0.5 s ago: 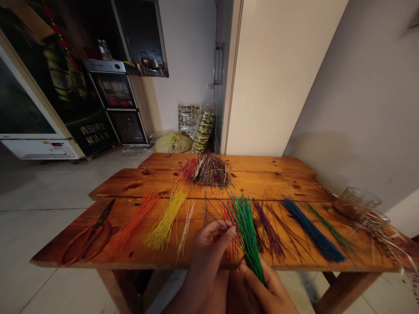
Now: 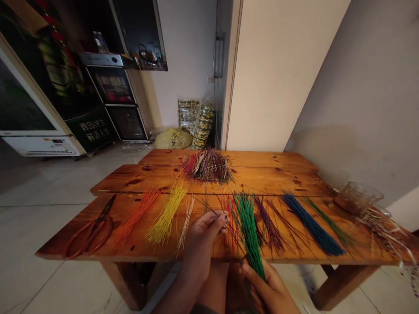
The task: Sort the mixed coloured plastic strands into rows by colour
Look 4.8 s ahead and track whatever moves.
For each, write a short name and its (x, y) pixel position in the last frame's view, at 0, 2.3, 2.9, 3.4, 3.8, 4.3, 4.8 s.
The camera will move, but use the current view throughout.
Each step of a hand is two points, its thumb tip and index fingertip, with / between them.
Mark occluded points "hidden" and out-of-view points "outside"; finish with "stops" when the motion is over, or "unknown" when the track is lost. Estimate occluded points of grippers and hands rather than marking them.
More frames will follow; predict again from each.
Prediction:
bundle of green plastic strands: (251, 238) hidden (223, 207) (226, 210) (236, 215) (232, 210) (235, 214)
left hand: (227, 217)/(227, 216) (213, 198)/(216, 196) (200, 186)/(201, 183) (202, 188)/(204, 184) (223, 221)/(238, 218) (227, 209)/(230, 208) (216, 200)/(220, 204)

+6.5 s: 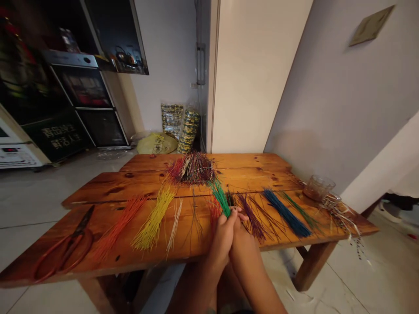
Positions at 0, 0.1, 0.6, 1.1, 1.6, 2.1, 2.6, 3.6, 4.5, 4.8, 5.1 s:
bundle of green plastic strands: (227, 212) (222, 211) (208, 215) (225, 221) (232, 231) (227, 254) (183, 261) (133, 289) (165, 279) (160, 285) (167, 283)
thin brown plastic strand: hidden hidden hidden hidden (243, 168) (283, 151) (227, 189) (217, 201) (216, 225) (217, 255) (217, 263)
left hand: (240, 211)/(242, 213) (231, 206)/(235, 218) (213, 202)/(213, 215) (232, 215)/(232, 222) (241, 234)/(235, 246) (234, 256)/(229, 268) (191, 256)/(188, 279) (146, 273)/(140, 305) (174, 268)/(172, 292) (170, 272)/(167, 298) (175, 271)/(172, 297)
right hand: (232, 229)/(228, 214) (230, 232)/(226, 215) (220, 267)/(216, 257) (236, 233)/(228, 228) (256, 181)/(251, 177) (277, 153)/(275, 156) (229, 182)/(232, 184) (213, 195)/(214, 196) (219, 220)/(221, 223) (221, 254)/(223, 262) (220, 261)/(219, 268)

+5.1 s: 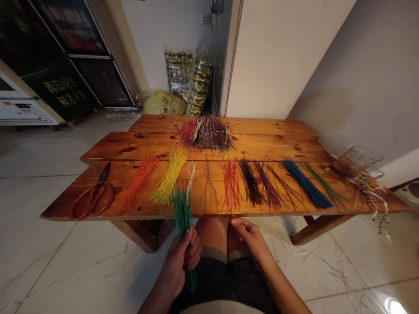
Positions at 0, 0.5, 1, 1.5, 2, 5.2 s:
bundle of green plastic strands: (185, 235) (183, 238) (186, 235) (194, 234) (207, 233) hidden
thin brown plastic strand: (230, 222) (243, 225) (294, 206) (302, 208) (280, 189) hidden
left hand: (194, 227)/(191, 245) (193, 228)/(187, 247) (196, 228)/(191, 246) (204, 229)/(200, 247) (216, 227)/(212, 242) unknown
right hand: (234, 221)/(232, 226) (246, 226)/(246, 232) (300, 210)/(301, 215) (308, 214)/(315, 218) (287, 192)/(287, 190) (262, 203)/(260, 204)

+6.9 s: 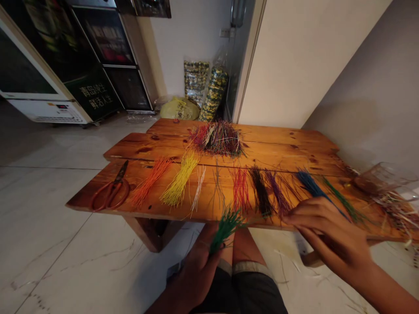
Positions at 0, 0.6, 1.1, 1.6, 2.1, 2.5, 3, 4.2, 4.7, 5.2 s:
bundle of green plastic strands: (218, 240) (229, 250) (224, 248) (221, 248) (216, 250) (213, 262) (218, 266) (204, 268) (213, 280) (200, 249)
thin dark purple plastic strand: hidden hidden (256, 230) (294, 203) (287, 180) (273, 197) (280, 217) hidden hidden hidden
left hand: (225, 246)/(230, 243) (224, 256)/(237, 249) (208, 257)/(221, 247) (214, 253)/(228, 232) (216, 253)/(221, 226) (211, 258)/(216, 268) (215, 259)/(222, 266) (193, 246)/(196, 244) (205, 259)/(202, 254) (202, 250)/(199, 258)
right hand: (298, 228)/(285, 222) (266, 230)/(262, 229) (263, 229)/(265, 234) (321, 193)/(322, 193) (310, 185)/(313, 183) (276, 204)/(269, 196) (286, 205)/(278, 201) (276, 283)/(277, 284) outside (308, 308)/(308, 278)

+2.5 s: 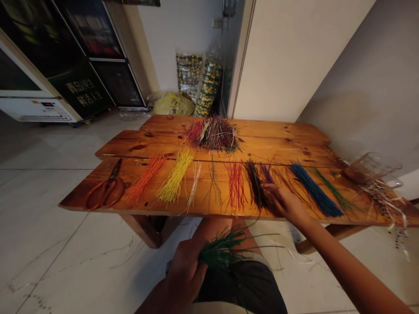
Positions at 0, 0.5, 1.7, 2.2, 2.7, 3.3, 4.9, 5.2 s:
bundle of green plastic strands: (209, 254) (214, 257) (200, 259) (209, 269) (195, 241) (216, 253) (222, 239) (226, 236)
thin dark purple plastic strand: (267, 189) (274, 208) hidden hidden hidden hidden hidden hidden
thin grey plastic strand: hidden hidden hidden hidden hidden hidden (244, 210) (244, 201)
left hand: (208, 250)/(213, 258) (211, 250)/(218, 256) (189, 239)/(192, 237) (200, 251)/(198, 246) (198, 242)/(195, 250) (234, 254)/(227, 262) (227, 246)/(229, 246) (230, 241)/(232, 248)
right hand: (270, 196)/(264, 189) (279, 196)/(272, 194) (267, 268)/(266, 268) outside (296, 288)/(295, 260) (244, 227)/(232, 209) (252, 208)/(247, 208) (251, 198)/(249, 200)

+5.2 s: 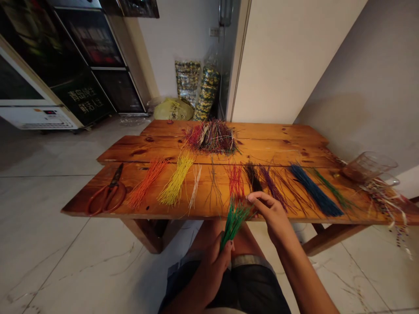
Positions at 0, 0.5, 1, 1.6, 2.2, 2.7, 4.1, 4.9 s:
bundle of green plastic strands: (227, 237) (206, 228) (189, 242) (215, 226) (259, 226) (286, 238) (280, 237) (349, 180)
thin grey plastic strand: (244, 201) (212, 178) (213, 181) hidden hidden hidden hidden hidden
left hand: (231, 242)/(234, 249) (215, 222)/(216, 230) (197, 238)/(198, 249) (226, 220)/(223, 231) (243, 249)/(241, 260) (224, 216)/(230, 220) (181, 170)/(184, 189) (157, 207)/(154, 227)
right hand: (251, 198)/(248, 200) (215, 177)/(213, 179) (213, 165)/(215, 167) (237, 200)/(206, 206) (272, 190)/(277, 212) (267, 221)/(273, 254) (286, 265)/(282, 266) (344, 187)/(349, 188)

